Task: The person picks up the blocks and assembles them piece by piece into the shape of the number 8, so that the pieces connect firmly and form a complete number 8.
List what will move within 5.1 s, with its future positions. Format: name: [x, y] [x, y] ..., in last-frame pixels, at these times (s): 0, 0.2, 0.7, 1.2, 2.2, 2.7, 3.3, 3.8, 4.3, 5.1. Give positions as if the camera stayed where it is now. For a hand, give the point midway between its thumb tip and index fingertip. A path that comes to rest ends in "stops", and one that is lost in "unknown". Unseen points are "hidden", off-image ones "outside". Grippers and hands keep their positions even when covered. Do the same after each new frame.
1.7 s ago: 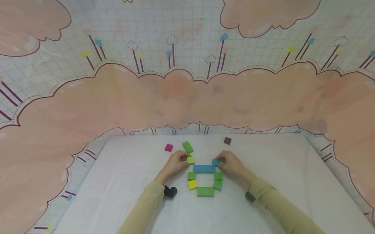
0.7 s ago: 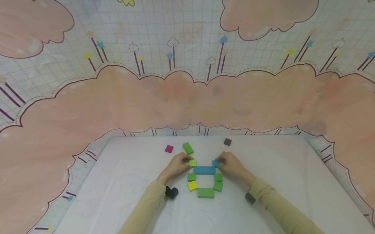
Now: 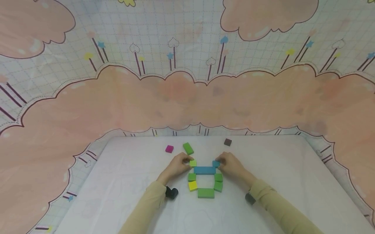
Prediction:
right hand: [213, 164] [213, 164] [214, 163] [218, 161] [229, 146] [229, 141] [227, 142] stops

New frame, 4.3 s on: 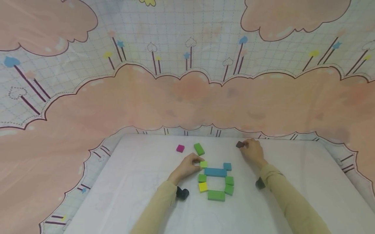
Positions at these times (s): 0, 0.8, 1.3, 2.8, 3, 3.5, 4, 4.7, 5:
dark brown cube block: [240, 144] [239, 145] [233, 147] [226, 157] stops
right hand: [239, 145] [238, 146] [232, 148] [224, 156] stops

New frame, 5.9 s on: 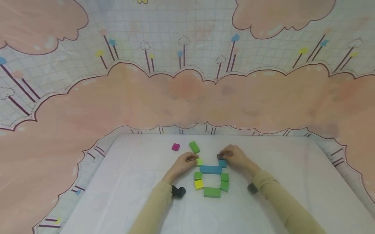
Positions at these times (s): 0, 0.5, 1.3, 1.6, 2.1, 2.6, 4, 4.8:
magenta cube block: [176, 147] [176, 147] [176, 147] [176, 147] [176, 147] [176, 147] [177, 149] [184, 152]
left hand: [194, 159] [189, 155] [171, 143] [171, 141] [170, 143] [171, 145] [172, 148] [179, 151]

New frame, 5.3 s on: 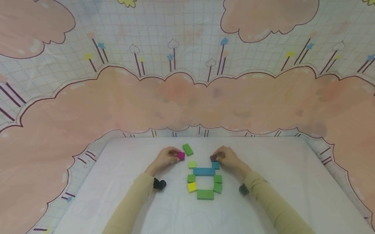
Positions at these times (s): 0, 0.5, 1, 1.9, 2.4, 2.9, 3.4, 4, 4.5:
magenta cube block: [181, 156] [184, 157] [188, 157] [191, 157] stops
left hand: [176, 155] [180, 156] [183, 156] [186, 156] stops

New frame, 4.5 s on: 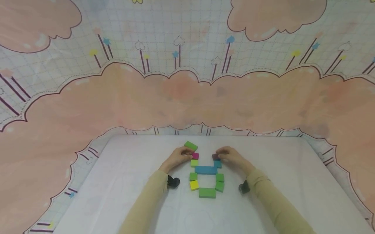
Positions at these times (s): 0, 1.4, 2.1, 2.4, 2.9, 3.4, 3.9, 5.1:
green rectangular block: [191, 146] [191, 146] [191, 146] [191, 146] [190, 145] [192, 145] [197, 145] [202, 148]
right hand: [213, 154] [203, 144] [194, 143] [192, 145] [190, 147] [193, 146] [197, 146] [201, 149]

